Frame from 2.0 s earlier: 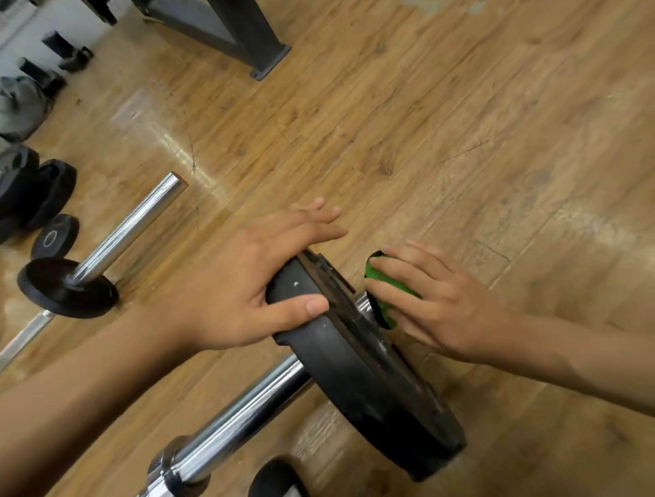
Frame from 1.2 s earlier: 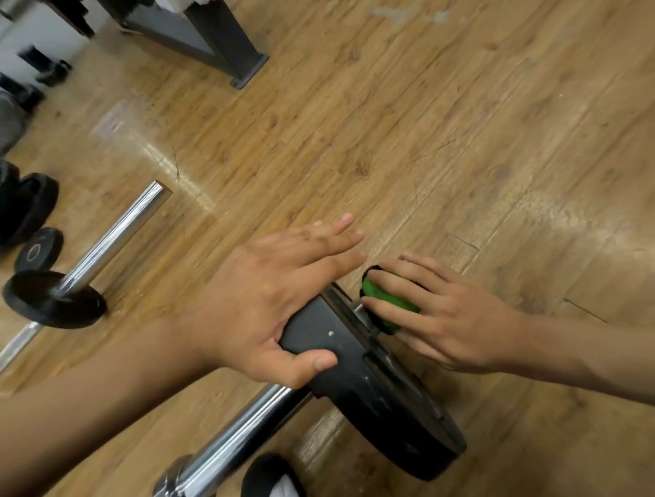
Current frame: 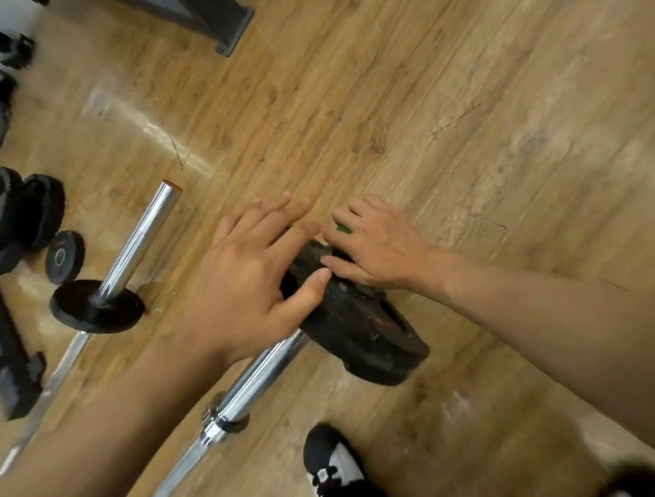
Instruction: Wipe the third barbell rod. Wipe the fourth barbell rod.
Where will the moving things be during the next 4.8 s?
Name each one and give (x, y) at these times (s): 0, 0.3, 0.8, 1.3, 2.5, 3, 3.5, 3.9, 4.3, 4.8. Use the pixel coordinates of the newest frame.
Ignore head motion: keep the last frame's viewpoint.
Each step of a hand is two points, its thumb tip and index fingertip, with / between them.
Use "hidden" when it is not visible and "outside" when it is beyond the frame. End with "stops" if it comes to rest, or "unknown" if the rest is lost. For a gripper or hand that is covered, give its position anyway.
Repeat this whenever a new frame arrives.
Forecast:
green cloth with black trim: (344, 234) (313, 206) hidden hidden outside outside outside outside (112, 212) (127, 245)
chrome barbell with small black plate: (105, 293) (105, 293) (105, 293) (105, 293) (105, 293) (105, 293) (105, 293) (105, 293) (105, 293) (133, 275)
left hand: (325, 268)/(315, 229) outside/(44, 232) unknown
right hand: (320, 251)/(335, 228) (261, 202)/(321, 194) unknown

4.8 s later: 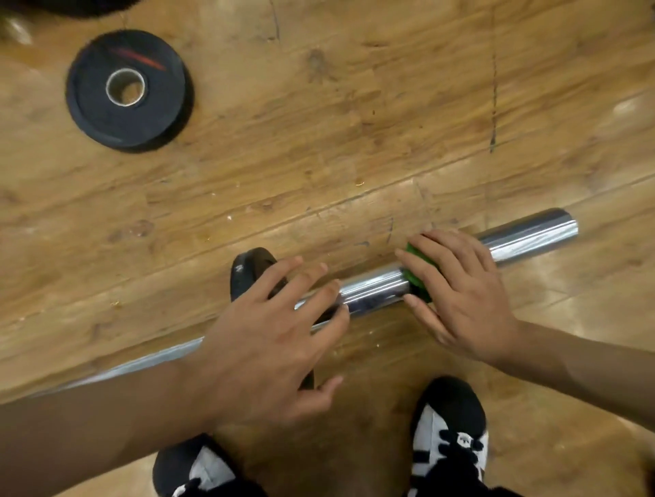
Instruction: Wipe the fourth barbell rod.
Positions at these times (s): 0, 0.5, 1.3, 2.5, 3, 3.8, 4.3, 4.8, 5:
green cloth with black trim: (418, 268) (405, 253) (454, 210) (428, 188) (505, 167) (412, 261) (441, 214) (521, 161) (431, 200)
chrome barbell with small black plate: (353, 295) (341, 292) (313, 280) (328, 241) (311, 268) (358, 302) (352, 285) (312, 287) (305, 261)
left hand: (335, 371)/(322, 307) (326, 352)/(318, 298) (299, 289)/(283, 240) (307, 287)/(315, 230) (309, 282)/(302, 231) (351, 366)/(322, 311) (348, 320)/(317, 273) (332, 281)/(316, 230) (324, 270)/(306, 218)
right hand: (404, 285)/(403, 245) (400, 251)/(399, 235) (445, 208)/(445, 196) (420, 183)/(417, 167) (500, 168)/(502, 145) (395, 257)/(402, 241) (434, 223)/(438, 207) (506, 171)/(519, 154) (372, 212)/(374, 190)

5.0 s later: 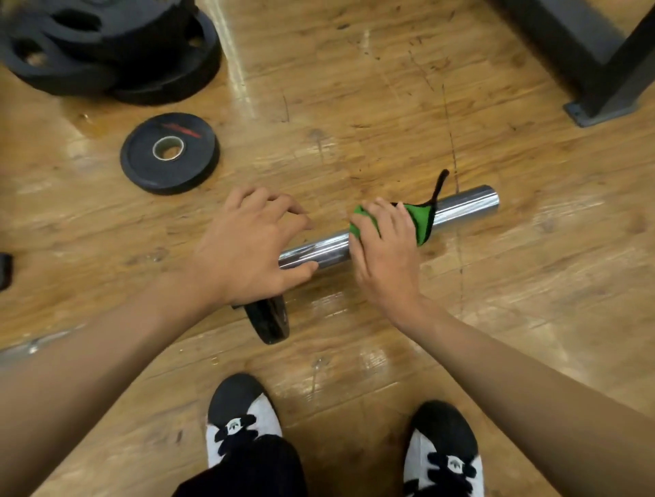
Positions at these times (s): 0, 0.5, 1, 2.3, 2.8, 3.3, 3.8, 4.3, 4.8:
green cloth with black trim: (404, 220) (419, 230) (430, 253) (430, 286) (417, 256) (397, 235) (374, 200) (348, 166) (356, 135)
chrome barbell with small black plate: (299, 256) (287, 276) (314, 302) (327, 326) (300, 302) (290, 272) (290, 227) (266, 188) (257, 160)
left hand: (315, 264)/(302, 230) (291, 277)/(283, 238) (316, 349)/(299, 301) (318, 378)/(319, 308) (295, 294)/(311, 246) (284, 264)/(298, 223) (284, 233)/(286, 194) (270, 194)/(253, 156) (257, 157)/(241, 123)
right hand: (357, 230)/(358, 215) (365, 236)/(365, 227) (395, 248)/(404, 242) (410, 286)/(413, 264) (391, 266)/(385, 229) (369, 250)/(363, 220) (353, 216)/(345, 190) (320, 177)/(318, 153) (328, 141)/(333, 119)

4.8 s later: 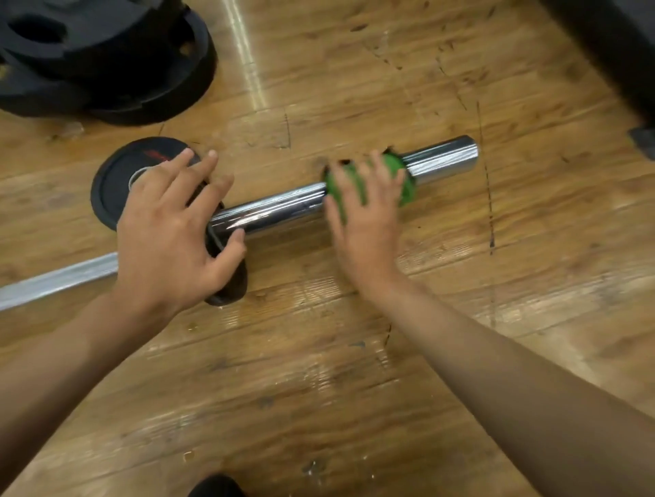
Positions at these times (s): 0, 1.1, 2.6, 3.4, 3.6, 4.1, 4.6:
green cloth with black trim: (369, 182) (350, 221) (458, 323) (355, 418) (411, 393) (337, 352) (414, 264)
chrome barbell with small black plate: (241, 219) (270, 244) (290, 385) outside (302, 452) (249, 406) (268, 319)
left hand: (238, 223)/(220, 174) (271, 293)/(245, 240) (254, 411)/(251, 323) outside/(280, 450) outside/(274, 433) (262, 383)/(224, 286) (239, 304)/(218, 239)
right hand: (333, 190)/(341, 160) (312, 232)/(318, 198) (417, 311)/(423, 312) (279, 443)/(286, 405) (369, 403)/(368, 370) (293, 379)/(287, 339) (374, 267)/(375, 251)

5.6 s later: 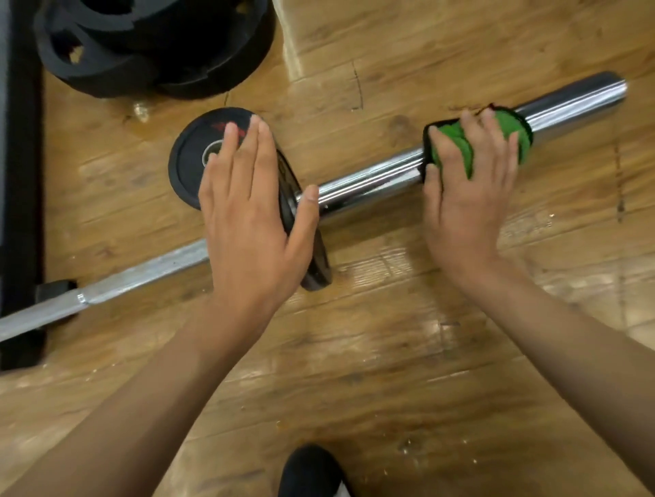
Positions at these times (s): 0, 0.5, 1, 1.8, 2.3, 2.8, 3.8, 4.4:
green cloth with black trim: (477, 141) (445, 115) (519, 63) (492, 83) (500, 152) (482, 303) outside (530, 225)
chrome barbell with small black plate: (327, 196) (316, 161) (309, 142) (303, 159) (319, 224) (367, 349) (398, 434) (344, 309)
left hand: (301, 178)/(252, 122) (289, 142)/(243, 90) (288, 128)/(233, 71) (317, 174)/(251, 101) (320, 265)/(281, 194) (350, 358)/(324, 279) (403, 475)/(400, 378) (341, 327)/(320, 265)
right hand: (441, 154)/(443, 123) (415, 133)/(412, 97) (480, 92)/(495, 44) (444, 81)/(448, 86) (456, 157)/(460, 154) (432, 321)/(425, 290) (631, 336)/(630, 325) (483, 234)/(474, 205)

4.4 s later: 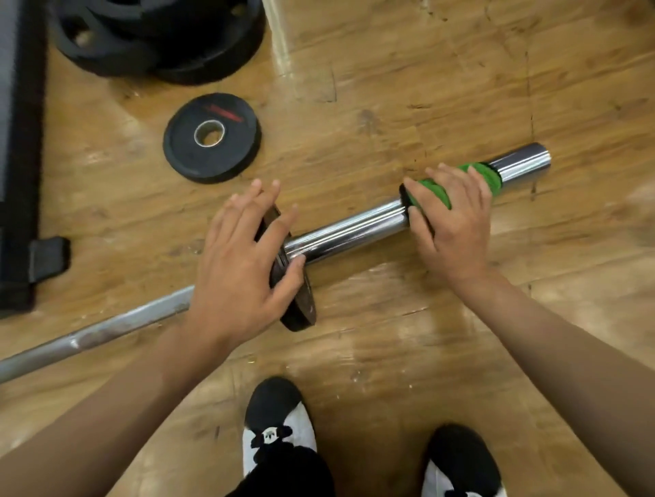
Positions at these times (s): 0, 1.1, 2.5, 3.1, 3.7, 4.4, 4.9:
green cloth with black trim: (450, 189) (386, 97) (368, 150) (494, 205) (544, 265) (455, 267) (382, 259)
chrome barbell with small black plate: (305, 247) (268, 169) (292, 201) (323, 263) (332, 316) (356, 296) (312, 305)
left hand: (299, 250)/(286, 207) (261, 143)/(238, 104) (281, 210)/(266, 163) (307, 273)/(290, 231) (342, 349)/(326, 307) (348, 301)/(339, 265) (275, 262)/(274, 234)
right hand: (417, 195)/(412, 174) (359, 108)/(356, 87) (322, 161)/(331, 167) (450, 218)/(453, 216) (491, 270)/(490, 264) (410, 271)/(414, 262) (346, 252)/(374, 252)

